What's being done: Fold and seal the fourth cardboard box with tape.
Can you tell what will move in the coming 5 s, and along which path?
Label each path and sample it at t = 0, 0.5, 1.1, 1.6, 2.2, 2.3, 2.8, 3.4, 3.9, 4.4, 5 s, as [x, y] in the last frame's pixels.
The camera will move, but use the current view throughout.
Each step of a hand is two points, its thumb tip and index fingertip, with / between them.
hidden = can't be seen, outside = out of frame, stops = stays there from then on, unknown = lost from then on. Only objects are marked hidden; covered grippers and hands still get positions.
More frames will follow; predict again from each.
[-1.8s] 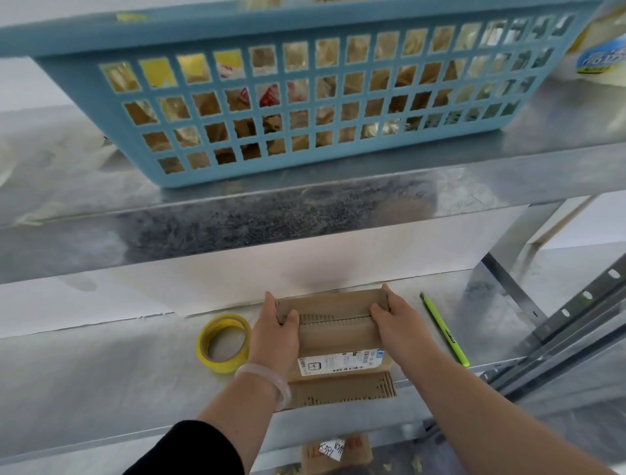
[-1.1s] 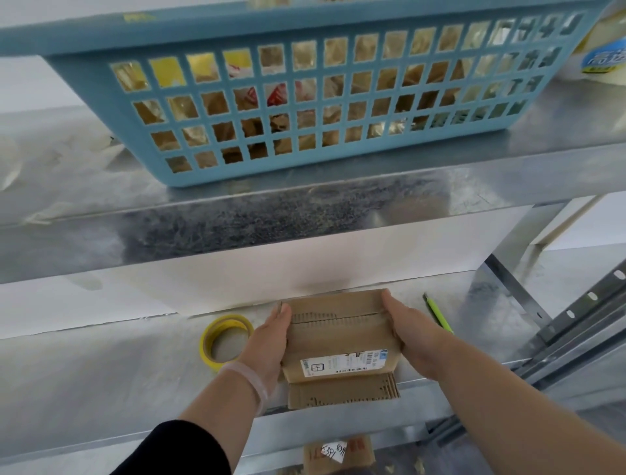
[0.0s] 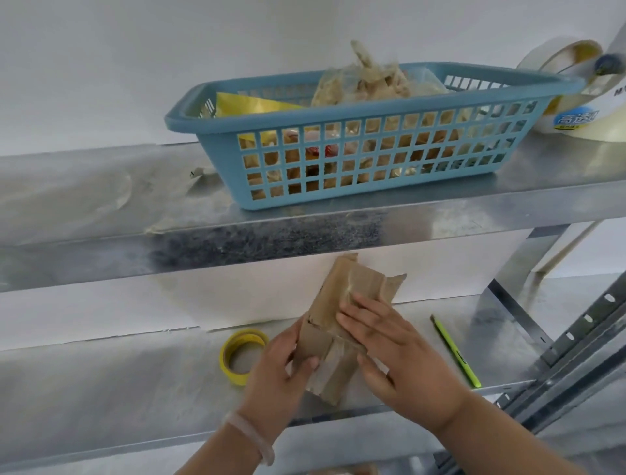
small brown cardboard box: [344, 323] [331, 318] [341, 325] [333, 322] [341, 322] [341, 323] [328, 332] [321, 328] stops
yellow tape roll: [246, 356] [247, 356] [247, 360] [256, 340] [259, 329] [257, 334] [254, 334] [259, 341] [250, 340] [256, 328] [247, 342]
left hand: [313, 360]/[312, 325] [251, 368]/[250, 337] [249, 381]/[257, 365] [250, 343]/[255, 331] [250, 324]/[260, 317] [249, 329]/[259, 321] [244, 334]/[253, 322] [252, 340]/[259, 329] [241, 343]/[248, 327] [256, 338]/[256, 313] [270, 346]/[265, 320]
right hand: [359, 353]/[338, 316] [346, 357]/[323, 337] [367, 346]/[346, 329] [346, 363]/[338, 335] [335, 355]/[327, 312] [345, 341]/[334, 313] [343, 337]/[331, 314] [337, 366]/[325, 328] [324, 374]/[317, 332] [261, 339]/[261, 298] [269, 335]/[268, 330]

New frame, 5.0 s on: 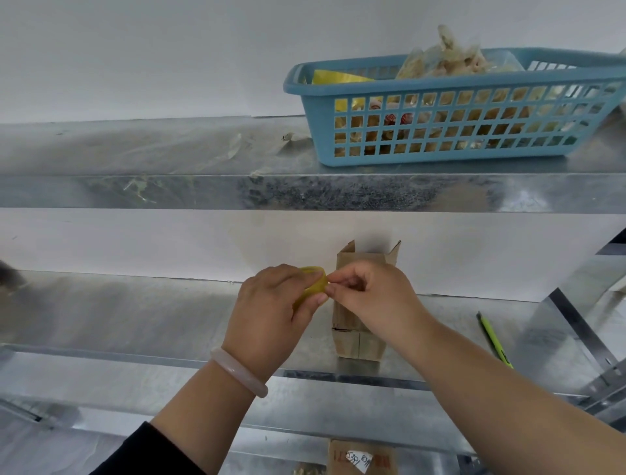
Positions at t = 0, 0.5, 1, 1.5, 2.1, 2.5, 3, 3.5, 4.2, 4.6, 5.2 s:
small brown cardboard box: [362, 304] [362, 304] [362, 304] [362, 304] [362, 304] [362, 304] [362, 304] [362, 304] [367, 294] [365, 289] [364, 287]
yellow tape roll: [305, 286] [304, 297] [286, 303] [294, 324] [300, 326] [304, 324] [319, 317] [323, 320] [319, 310] [320, 306] [309, 303]
left hand: [325, 290]/[321, 271] [319, 295]/[310, 276] [301, 306]/[286, 299] [316, 330]/[291, 316] [317, 332]/[304, 312] [321, 330]/[308, 313] [334, 322]/[345, 291] [336, 321]/[346, 290] [333, 315]/[347, 284] [334, 313]/[349, 286] [320, 307]/[321, 291]
right hand: [323, 283]/[323, 279] [341, 280]/[338, 289] [371, 278]/[363, 285] [413, 307]/[405, 314] [426, 328]/[416, 334] [419, 329]/[411, 333] [404, 329]/[397, 331] [386, 340]/[384, 339] [373, 315]/[375, 289] [340, 305]/[353, 276] [345, 302]/[348, 282]

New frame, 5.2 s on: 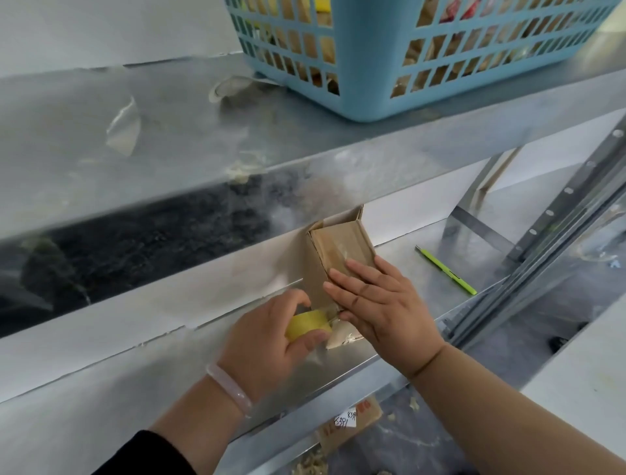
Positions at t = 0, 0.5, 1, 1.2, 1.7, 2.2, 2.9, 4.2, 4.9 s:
small brown cardboard box: [341, 273] [342, 280] [343, 279] [342, 277] [352, 271] [352, 271] [352, 271] [352, 271] [383, 271]
yellow tape roll: [306, 328] [293, 317] [292, 320] [293, 325] [321, 331] [321, 339] [320, 352] [313, 352] [284, 332]
green utility knife: [446, 270] [446, 270] [446, 270] [446, 270] [446, 270] [432, 275] [372, 350] [344, 327] [489, 281]
left hand: [328, 327]/[309, 303] [329, 327]/[303, 303] [318, 326]/[305, 298] [318, 321]/[309, 302] [330, 314]/[331, 312] [328, 325]/[334, 320] [332, 320]/[329, 325] [319, 311]/[322, 316] [285, 315]/[287, 322]
right hand: [340, 302]/[329, 277] [338, 299]/[330, 272] [338, 298]/[332, 272] [338, 300]/[330, 273] [422, 256]/[425, 226] [454, 296]/[448, 290] [388, 398]/[371, 341] [374, 393]/[350, 325] [478, 309]/[492, 267]

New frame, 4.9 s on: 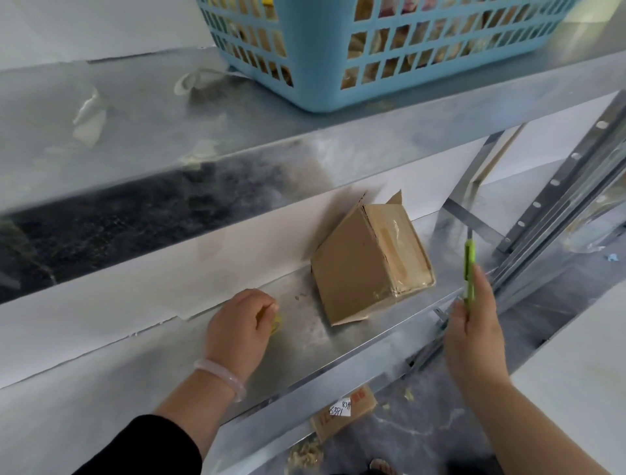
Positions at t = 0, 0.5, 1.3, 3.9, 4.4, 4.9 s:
small brown cardboard box: [370, 262] [384, 257] [345, 255] [344, 275] stops
yellow tape roll: [270, 321] [264, 329] [255, 342] stops
green utility knife: [469, 271] [410, 305] [399, 267] stops
left hand: [271, 305]/[274, 312] [286, 320]/[286, 324] [328, 280]/[313, 256] [347, 281]/[330, 262] [347, 287]/[319, 263] [342, 278]/[316, 263]
right hand: [459, 299]/[472, 258] [421, 288]/[413, 288] [395, 261]/[368, 232] [382, 256]/[348, 271] [372, 285]/[355, 272] [371, 286]/[354, 284]

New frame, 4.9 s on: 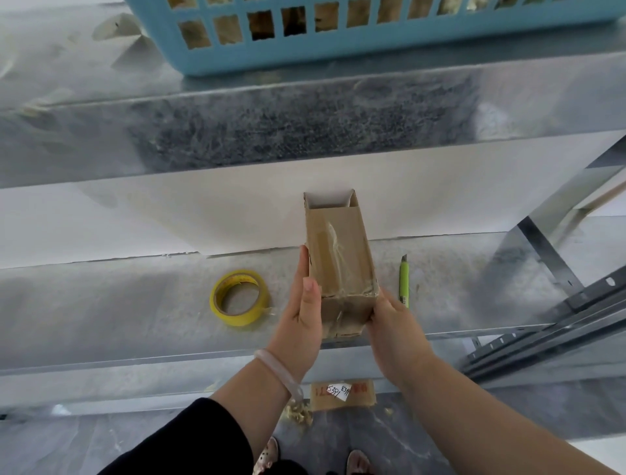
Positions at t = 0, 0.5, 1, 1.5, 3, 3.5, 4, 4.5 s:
small brown cardboard box: [339, 266] [344, 266] [343, 266] [334, 264] [306, 262] [301, 264] stops
yellow tape roll: [240, 299] [240, 299] [240, 299] [240, 299] [237, 298] [202, 273] [258, 279] [242, 278]
left hand: [311, 267]/[307, 244] [345, 281]/[331, 247] [335, 299]/[317, 245] [334, 287]/[311, 239] [239, 328]/[238, 295] [184, 280]/[199, 271] [257, 285]/[268, 264] [259, 288]/[254, 266]
right hand: [364, 287]/[348, 279] [351, 278]/[345, 263] [374, 275]/[365, 257] [378, 254]/[360, 239] [314, 308]/[279, 273] [305, 287]/[288, 261] [287, 268]/[286, 261] [305, 267]/[309, 275]

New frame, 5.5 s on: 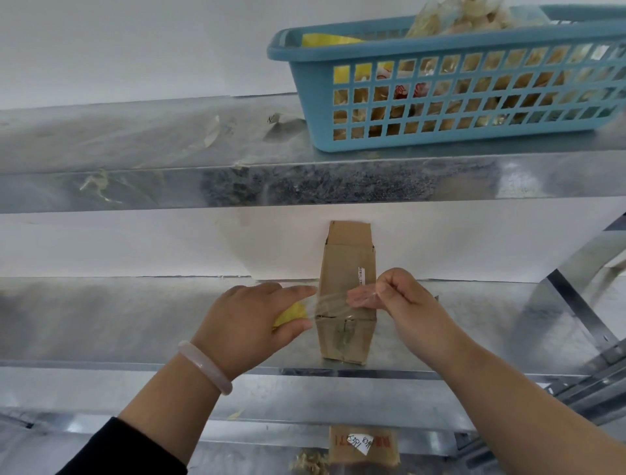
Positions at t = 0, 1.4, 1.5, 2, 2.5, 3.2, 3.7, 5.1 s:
yellow tape roll: [289, 313] [286, 312] [283, 309] [286, 309] [298, 314] [306, 315] [305, 312] [291, 307]
left hand: [314, 319]/[316, 287] [296, 304]/[314, 285] [292, 306]/[312, 283] [311, 317]/[321, 274] [317, 314]/[332, 287] [324, 317]/[336, 293] [324, 314]/[337, 292] [315, 317]/[320, 282]
right hand: [380, 283]/[375, 298] [388, 316]/[384, 321] [389, 317]/[384, 321] [400, 308]/[391, 313] [408, 308]/[401, 315] [389, 323]/[386, 327] [401, 311]/[400, 297] [333, 304]/[331, 278]

